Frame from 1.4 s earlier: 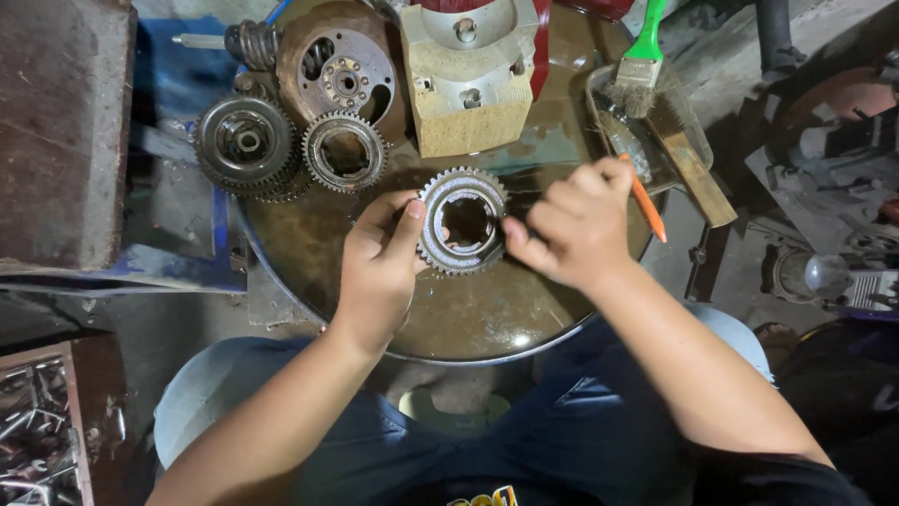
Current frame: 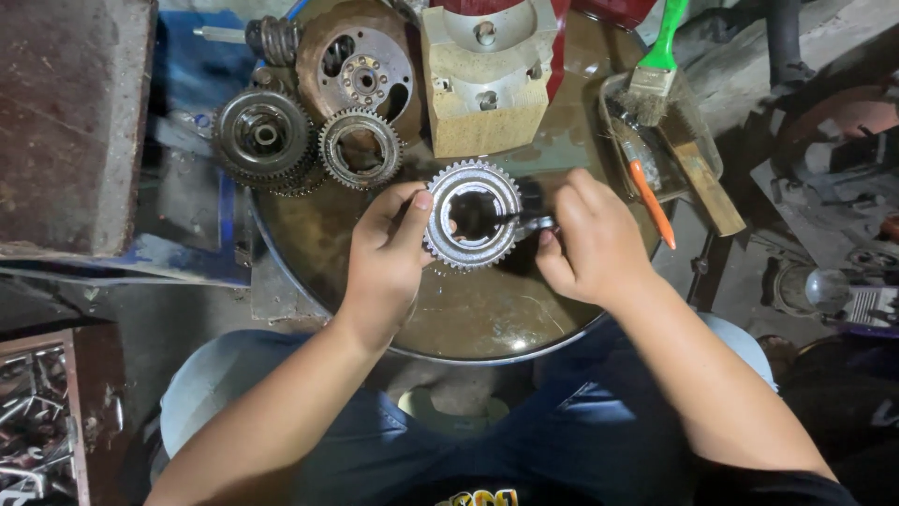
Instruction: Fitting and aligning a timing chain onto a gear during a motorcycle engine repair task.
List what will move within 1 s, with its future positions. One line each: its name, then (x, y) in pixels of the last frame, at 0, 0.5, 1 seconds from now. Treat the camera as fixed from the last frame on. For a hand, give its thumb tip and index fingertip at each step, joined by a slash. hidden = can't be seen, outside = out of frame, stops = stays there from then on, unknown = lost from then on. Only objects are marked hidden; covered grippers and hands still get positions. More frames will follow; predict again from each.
right hand: (543, 233)/(562, 225) (547, 205)/(523, 191) (557, 206)/(533, 186)

